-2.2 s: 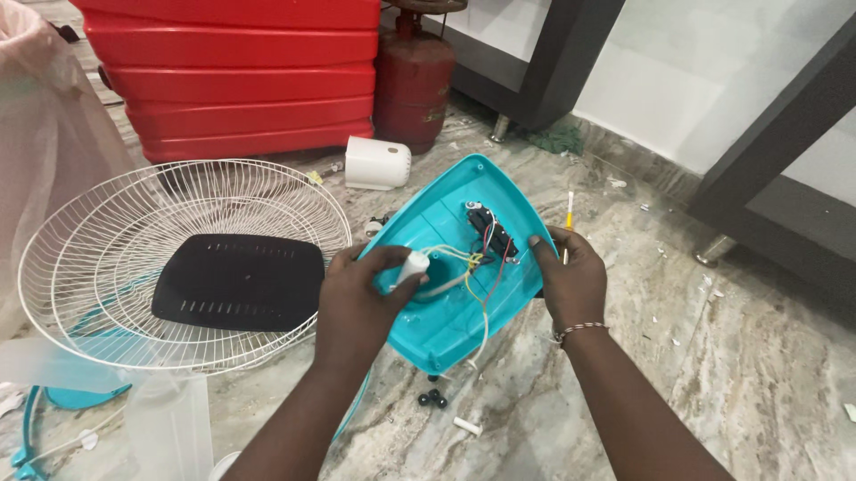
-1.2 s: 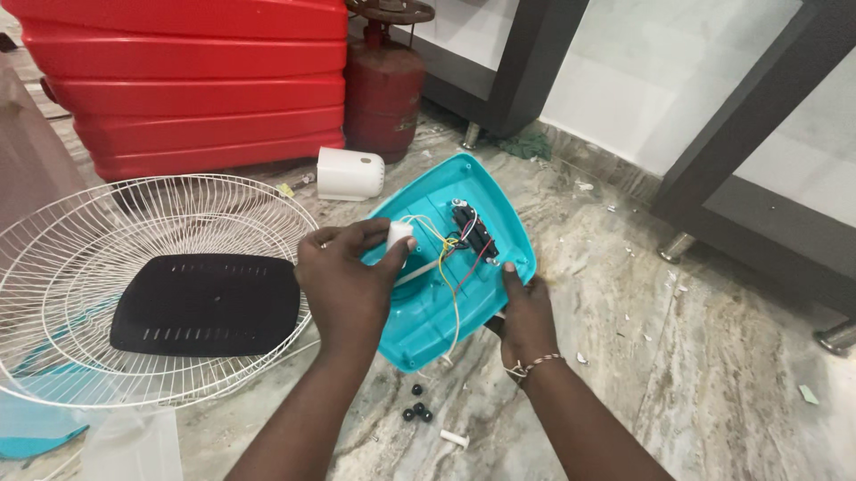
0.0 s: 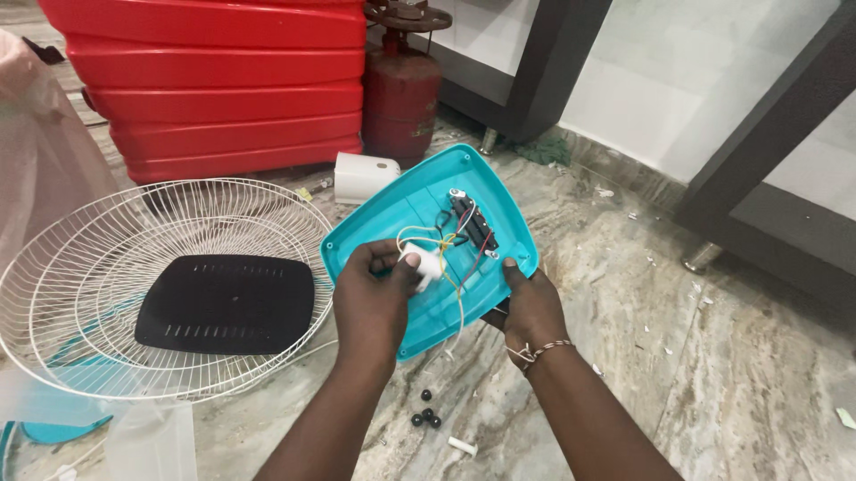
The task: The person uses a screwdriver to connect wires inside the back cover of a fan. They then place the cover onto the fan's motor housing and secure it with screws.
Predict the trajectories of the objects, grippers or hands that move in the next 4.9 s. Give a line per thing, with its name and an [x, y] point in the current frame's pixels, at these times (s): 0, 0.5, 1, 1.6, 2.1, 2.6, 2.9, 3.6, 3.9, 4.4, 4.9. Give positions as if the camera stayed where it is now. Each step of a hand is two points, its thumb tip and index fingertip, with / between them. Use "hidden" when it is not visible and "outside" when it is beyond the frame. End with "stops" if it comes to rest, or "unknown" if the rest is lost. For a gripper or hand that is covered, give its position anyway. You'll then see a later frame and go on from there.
teal fan base: [432, 249] [428, 243] [429, 241] [420, 222] [414, 224] [415, 216] [413, 215] [416, 220] stops
white cylindrical capacitor: [423, 262] [424, 252] [422, 252] [432, 235] [426, 235] [427, 230] [424, 226] [426, 231] [428, 234] [429, 233] [431, 240]
yellow-handled screwdriver: hidden hidden hidden hidden [408, 413] [480, 358] [474, 334] [455, 261] [469, 250] [442, 309] [480, 261]
left hand: [413, 260]/[403, 254] [420, 254]/[403, 251] [423, 248]/[402, 246] [425, 232]/[406, 234] [421, 233]/[404, 233] [421, 230]/[406, 228] [418, 227]/[407, 227] [416, 230]/[408, 228] [416, 232]/[408, 232] [416, 233]/[410, 235] [423, 236]/[413, 236]
right hand: [508, 260]/[497, 260] [507, 259]/[496, 256] [509, 252]/[497, 250] [489, 338]/[481, 329] [400, 464]/[398, 455] [466, 386]/[472, 386] [501, 313]/[504, 315] [455, 280]/[456, 284] [431, 283]/[434, 282] [456, 326]/[454, 324] [451, 286]/[446, 273]

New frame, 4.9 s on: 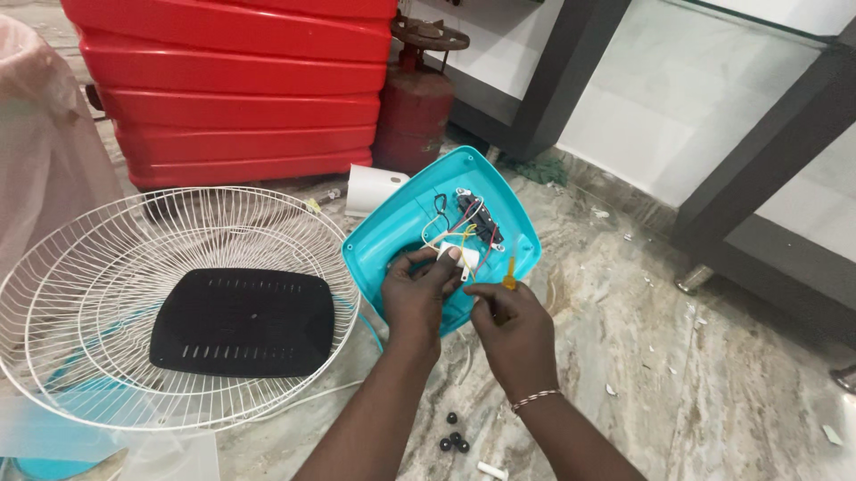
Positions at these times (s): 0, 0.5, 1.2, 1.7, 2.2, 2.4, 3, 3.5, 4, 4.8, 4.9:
white cylindrical capacitor: [459, 257] [456, 258] [457, 255] [455, 256] [446, 252] [448, 252] [463, 250] [466, 242] [457, 239] [466, 247] [466, 259]
yellow-handled screwdriver: [510, 278] [501, 245] [514, 251] [513, 246] hidden hidden hidden hidden hidden hidden hidden
left hand: [451, 252]/[439, 252] [447, 254]/[440, 253] [448, 272]/[443, 254] [465, 279]/[445, 256] [455, 274]/[434, 251] [457, 274]/[438, 250] [464, 276]/[447, 241] [469, 264]/[442, 219] [458, 263]/[438, 228] [447, 262]/[440, 259] [443, 265]/[434, 261]
right hand: [481, 303]/[475, 290] [478, 269]/[479, 260] [479, 265]/[474, 259] [476, 260]/[469, 250] [535, 302]/[520, 296] [512, 290]/[499, 295] [509, 272]/[501, 282] stops

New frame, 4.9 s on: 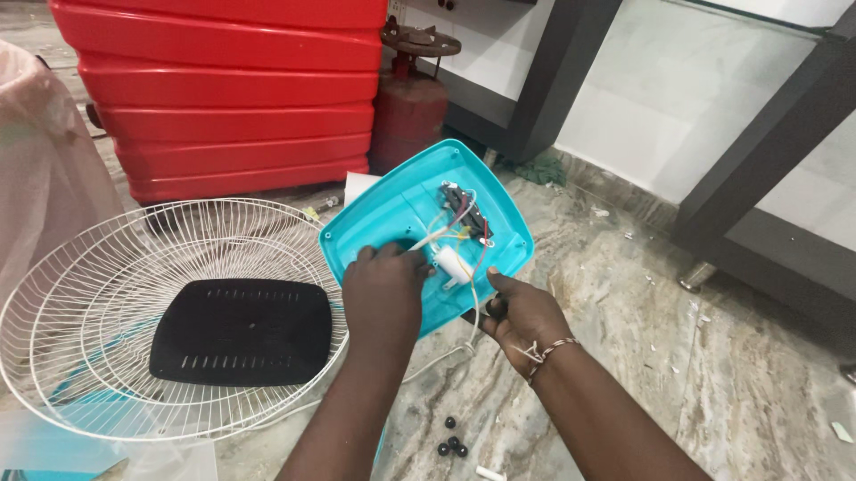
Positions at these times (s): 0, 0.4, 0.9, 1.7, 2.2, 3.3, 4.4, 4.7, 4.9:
teal fan base: [428, 238] [431, 241] [427, 237] [426, 234] [426, 234] [423, 245] [464, 307] [460, 295] [458, 292]
white cylindrical capacitor: [453, 265] [458, 274] [455, 269] [444, 237] [445, 237] [439, 249] [485, 317] [479, 301] [472, 297]
yellow-handled screwdriver: hidden [584, 265] [497, 250] [497, 227] [495, 228] [482, 239] [550, 334] [524, 323] [522, 316]
left hand: [431, 271]/[422, 267] [421, 272]/[433, 253] [421, 269]/[425, 262] [426, 272]/[426, 269] [435, 268]/[430, 259] [431, 276]/[424, 277] [479, 345]/[470, 337] [474, 331]/[468, 325] [471, 328]/[465, 323]
right hand: [494, 272]/[498, 284] [532, 257]/[521, 258] [448, 291]/[470, 263] [441, 250]/[460, 250] [442, 251]/[463, 252] [439, 262]/[458, 253] [501, 346]/[507, 332] [487, 335]/[483, 327] [479, 328]/[481, 314]

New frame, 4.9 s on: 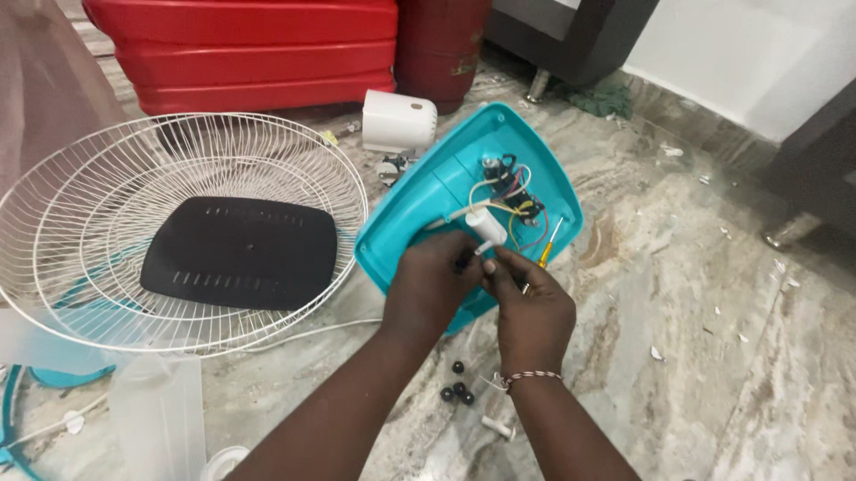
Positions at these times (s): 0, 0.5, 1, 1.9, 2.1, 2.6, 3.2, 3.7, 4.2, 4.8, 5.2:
teal fan base: [468, 218] [467, 239] [464, 269] [470, 266] [471, 267] [469, 270] [473, 270] [478, 266] [474, 265] stops
white cylindrical capacitor: [486, 226] [480, 249] [479, 278] [477, 287] [478, 286] [483, 275] [480, 279] [483, 283] [478, 280] stops
yellow-handled screwdriver: [546, 254] [544, 270] [544, 306] [515, 343] [508, 351] [546, 298] [539, 305] stops
left hand: [480, 262]/[474, 255] [480, 283]/[472, 277] [476, 308]/[473, 303] [475, 317]/[478, 317] [468, 319]/[471, 322] [459, 314]/[447, 294] [462, 301]/[459, 290] [474, 308]/[475, 297] [473, 309]/[476, 290] [474, 299]/[481, 300] [474, 301]/[480, 302]
right hand: [490, 263]/[496, 248] [486, 274]/[491, 268] [494, 304]/[496, 294] [483, 318]/[486, 306] [483, 314]/[481, 312] [492, 300]/[494, 295] [487, 303]/[488, 297] [489, 308]/[490, 305] [489, 306]/[488, 302] [480, 304]/[485, 300] [479, 312]/[482, 302]

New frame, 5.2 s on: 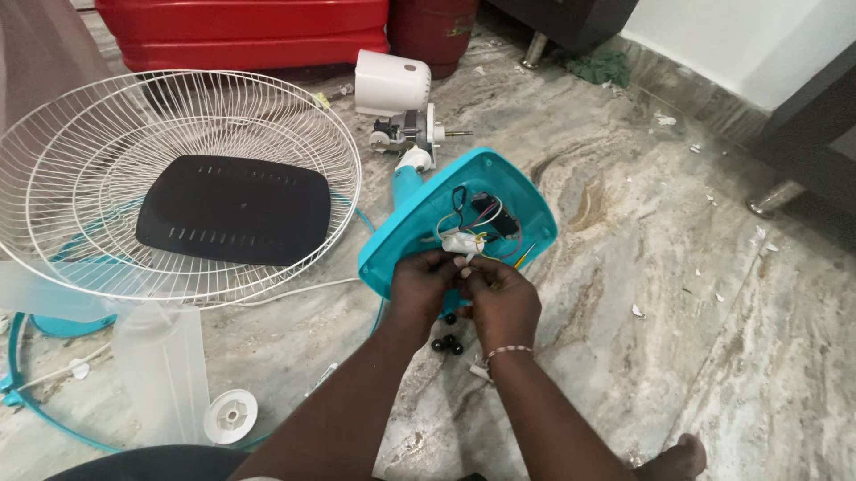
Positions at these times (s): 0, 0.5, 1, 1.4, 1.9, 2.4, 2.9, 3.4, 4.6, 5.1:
teal fan base: [457, 230] [446, 175] [436, 134] [436, 127] [432, 126] [435, 122] [430, 121] [429, 123] stops
white cylindrical capacitor: [461, 243] [454, 182] [445, 141] [447, 136] [443, 134] [443, 132] [441, 131] [440, 135] hidden [423, 129]
yellow-handled screwdriver: [520, 262] [458, 296] [479, 194] [470, 180] [469, 179] [463, 179] [450, 162] [454, 159] hidden hidden
left hand: [463, 261]/[469, 262] [451, 206]/[458, 206] [438, 165]/[446, 163] [438, 158]/[447, 156] [435, 157]/[443, 156] [435, 155]/[445, 155] [430, 153]/[441, 154] [401, 145]/[438, 154] [397, 149]/[427, 156] [393, 145]/[429, 159]
right hand: [467, 271]/[470, 262] [453, 321]/[464, 279] [467, 197]/[473, 174] [456, 183]/[469, 168] [454, 180]/[469, 167] [453, 180]/[475, 159] [457, 167]/[471, 167] [465, 164]/[476, 148] [416, 172]/[418, 164] [429, 171]/[437, 151]

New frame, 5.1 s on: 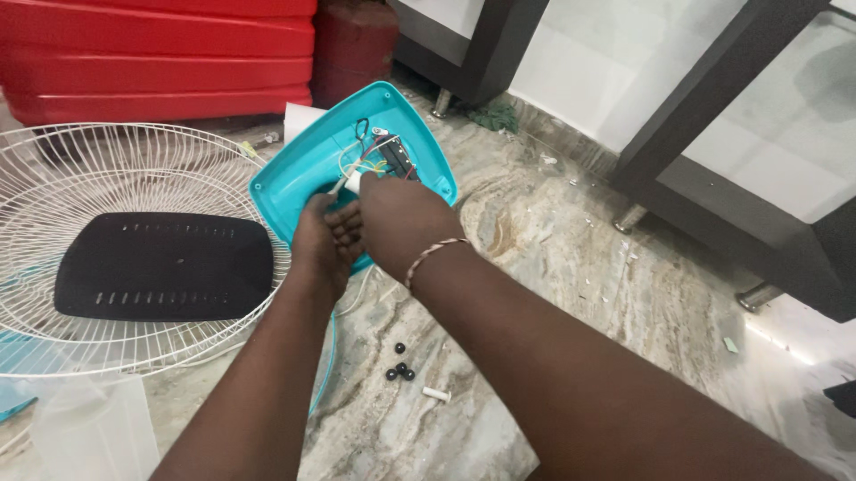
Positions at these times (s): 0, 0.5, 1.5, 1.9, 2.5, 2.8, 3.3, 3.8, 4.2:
white cylindrical capacitor: [354, 182] [366, 190] [369, 188] [369, 188] [366, 187] [368, 189] stops
right hand: [370, 219]/[375, 201] [388, 229]/[411, 188] [388, 218]/[400, 207] [392, 235]/[410, 207] [391, 216]/[396, 208] [392, 224]/[397, 210] [380, 239]/[392, 198] [386, 222]/[398, 205] [384, 219]/[401, 219]

